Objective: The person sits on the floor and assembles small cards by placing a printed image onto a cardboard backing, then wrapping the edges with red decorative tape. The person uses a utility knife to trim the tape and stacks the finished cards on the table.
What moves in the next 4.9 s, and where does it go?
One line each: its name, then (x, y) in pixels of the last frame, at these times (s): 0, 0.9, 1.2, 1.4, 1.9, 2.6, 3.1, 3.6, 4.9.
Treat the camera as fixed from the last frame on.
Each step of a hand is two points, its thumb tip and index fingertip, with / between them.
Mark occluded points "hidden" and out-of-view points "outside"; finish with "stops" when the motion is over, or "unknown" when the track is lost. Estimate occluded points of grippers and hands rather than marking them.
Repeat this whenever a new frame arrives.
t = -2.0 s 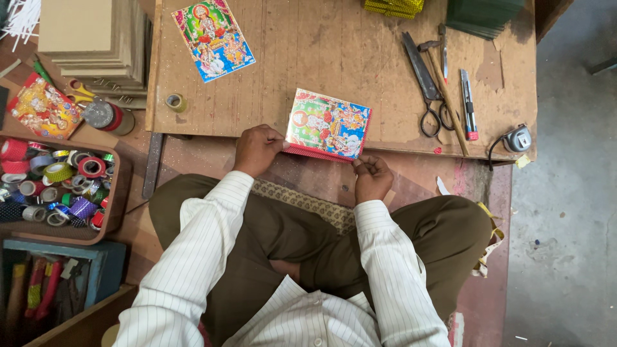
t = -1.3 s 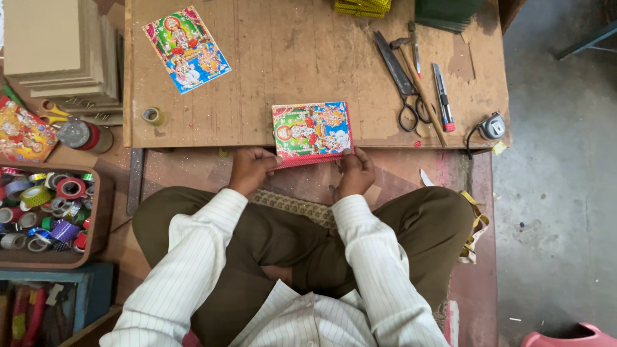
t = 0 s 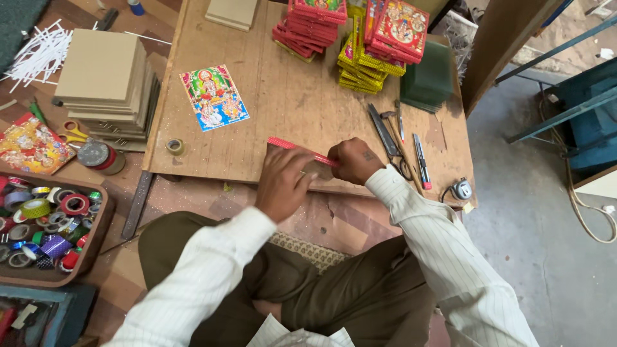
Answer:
deity picture card with red taped edges: (307, 161) (319, 174) (317, 173) (303, 168) (300, 164) (283, 162) (291, 168) (303, 167) (307, 173)
small red tape roll: hidden hidden hidden hidden hidden (348, 173) (347, 172) hidden (318, 218)
left hand: (310, 175)/(311, 157) (325, 162)/(319, 162) (323, 160)/(318, 155) (290, 139)/(282, 134) (273, 140)/(274, 140) (276, 135)/(275, 140) (281, 150)/(289, 141) (281, 151)/(282, 146) (291, 196)/(291, 197)
right hand: (334, 168)/(331, 163) (334, 164)/(334, 165) (332, 162)/(333, 166) (332, 162)/(332, 165) (334, 160)/(332, 162) (301, 167)/(296, 150) (299, 162)/(296, 149) (336, 170)/(330, 166) (327, 193)/(320, 194)

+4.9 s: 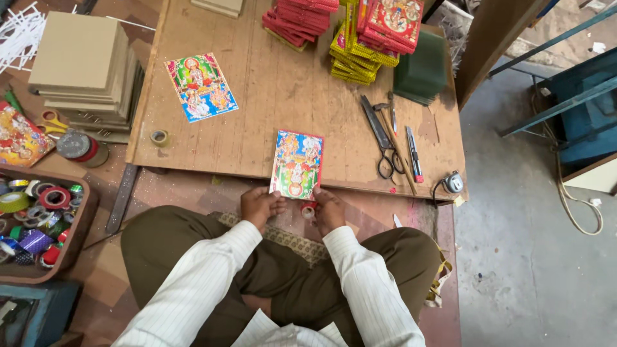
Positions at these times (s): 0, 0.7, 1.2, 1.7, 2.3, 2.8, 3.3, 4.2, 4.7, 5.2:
deity picture card with red taped edges: (297, 165) (298, 162) (297, 162) (298, 162) (297, 162) (299, 162) (298, 162) (297, 161) (307, 164) (319, 145)
small red tape roll: (308, 211) (308, 209) (308, 208) (295, 207) hidden hidden hidden hidden (285, 215) (303, 199)
left hand: (281, 189)/(281, 189) (296, 192)/(294, 195) (303, 211)/(295, 208) (294, 219)/(293, 211) (272, 197)/(257, 193) (272, 193)/(268, 188) (272, 191)/(268, 190) (273, 194)/(274, 195) (291, 202)/(294, 202) (311, 167)/(301, 142)
right hand: (318, 185)/(311, 186) (315, 184)/(310, 183) (322, 180)/(316, 183) (313, 182)/(309, 184) (322, 186)/(316, 185) (315, 197)/(319, 191) (315, 196)/(319, 191) (288, 191)/(298, 188) (299, 190)/(301, 190) (339, 166)/(342, 159)

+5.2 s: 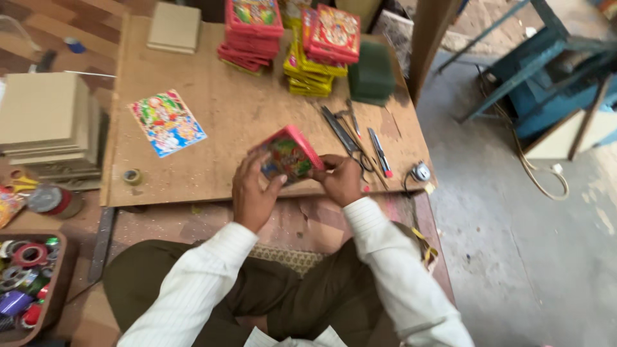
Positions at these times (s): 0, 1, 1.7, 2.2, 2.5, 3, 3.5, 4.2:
small red tape roll: (283, 212) (317, 169) (317, 166) (319, 165) (319, 163) (318, 158) (318, 153) (321, 151)
utility knife with red end: (379, 152) (379, 152) (379, 152) (379, 152) (379, 152) (379, 152) (378, 146) (325, 164)
left hand: (283, 179)/(269, 157) (293, 156)/(284, 154) (269, 149)/(267, 151) (265, 148)/(265, 151) (265, 145)/(264, 149) (260, 150)/(260, 153) (262, 145)/(262, 147) (266, 141)/(267, 145)
right hand: (311, 174)/(312, 167) (298, 156)/(303, 156) (302, 149)/(305, 153) (305, 148)/(307, 151) (299, 155)/(297, 142) (295, 164)/(284, 153) (375, 141)/(388, 138) (335, 179)/(337, 157)

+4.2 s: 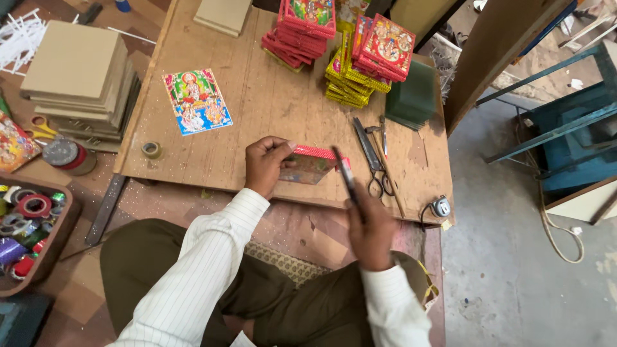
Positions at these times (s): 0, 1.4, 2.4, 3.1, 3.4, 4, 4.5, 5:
utility knife with red end: (348, 181) (325, 186) (303, 203) (336, 192) (350, 189) (350, 197) (351, 208) (351, 208)
left hand: (291, 143)/(292, 148) (293, 149)/(294, 154) (294, 154)/(294, 158) (293, 157)/(293, 162) (291, 153)/(292, 155) (290, 146)/(290, 152) (300, 161)/(306, 148) (294, 159)/(289, 151)
right hand: (355, 200)/(363, 178) (327, 206)/(335, 177) (299, 217)/(315, 184) (328, 193)/(356, 168) (344, 181)/(357, 173) (319, 159)/(321, 152) (318, 159)/(319, 151) (324, 161)/(323, 154)

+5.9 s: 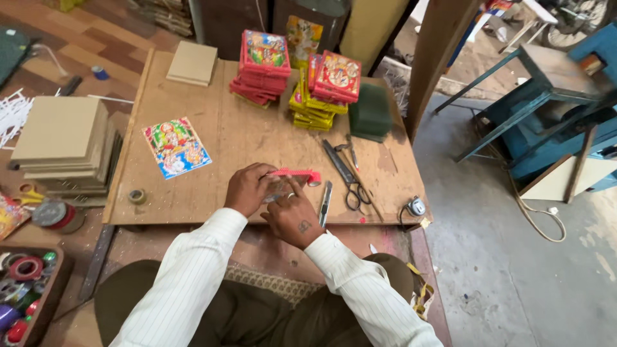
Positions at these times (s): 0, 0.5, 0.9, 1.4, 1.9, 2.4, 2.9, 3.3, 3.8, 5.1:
deity picture card with red taped edges: (281, 185) (289, 185) (291, 185) (281, 185) (280, 187) (280, 189) (281, 187) (280, 188) (284, 188) (265, 207)
small red tape roll: (314, 179) (315, 182) (314, 182) (314, 182) hidden hidden hidden hidden hidden (279, 248)
left hand: (272, 175)/(273, 171) (275, 181)/(282, 166) (270, 182)/(279, 167) (272, 179)/(279, 158) (272, 180)/(273, 160) (270, 182)/(272, 165) (272, 182)/(269, 167) (270, 181)/(270, 166) (275, 181)/(283, 173) (279, 262)/(280, 251)
right hand: (266, 216)/(276, 213) (262, 219)/(271, 207) (264, 225)/(270, 214) (267, 220)/(269, 207) (290, 179)/(291, 169) (294, 179)/(291, 177) (292, 179)/(289, 174) (287, 181)/(285, 175) (296, 181)/(295, 174) (289, 222)/(285, 221)

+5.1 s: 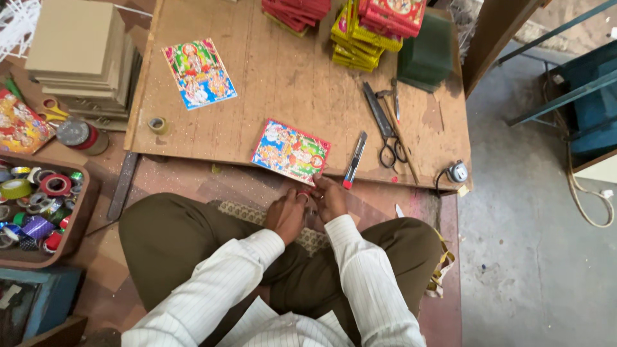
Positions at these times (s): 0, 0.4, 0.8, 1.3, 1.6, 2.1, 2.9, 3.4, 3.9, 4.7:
deity picture card with red taped edges: (291, 151) (292, 153) (291, 154) (292, 155) (294, 155) (295, 154) (294, 156) (295, 156) (307, 155) (306, 149)
small red tape roll: (302, 196) hidden hidden hidden hidden hidden hidden (258, 182) (268, 195) hidden
left hand: (301, 210)/(302, 199) (263, 187)/(256, 185) (252, 177)/(236, 174) (254, 176)/(251, 168) (257, 175)/(254, 171) (259, 172)/(254, 173) (260, 175)/(255, 176) (257, 175)/(257, 177) (277, 183)/(279, 185) (299, 142)/(305, 132)
right hand: (315, 170)/(311, 168) (314, 171)/(312, 174) (319, 172)/(316, 172) (316, 189)/(322, 178) (321, 183)/(324, 178) (323, 180)/(326, 176) (330, 177)/(331, 171) (269, 170)/(278, 171) (286, 171)/(290, 169) (317, 151)/(316, 143)

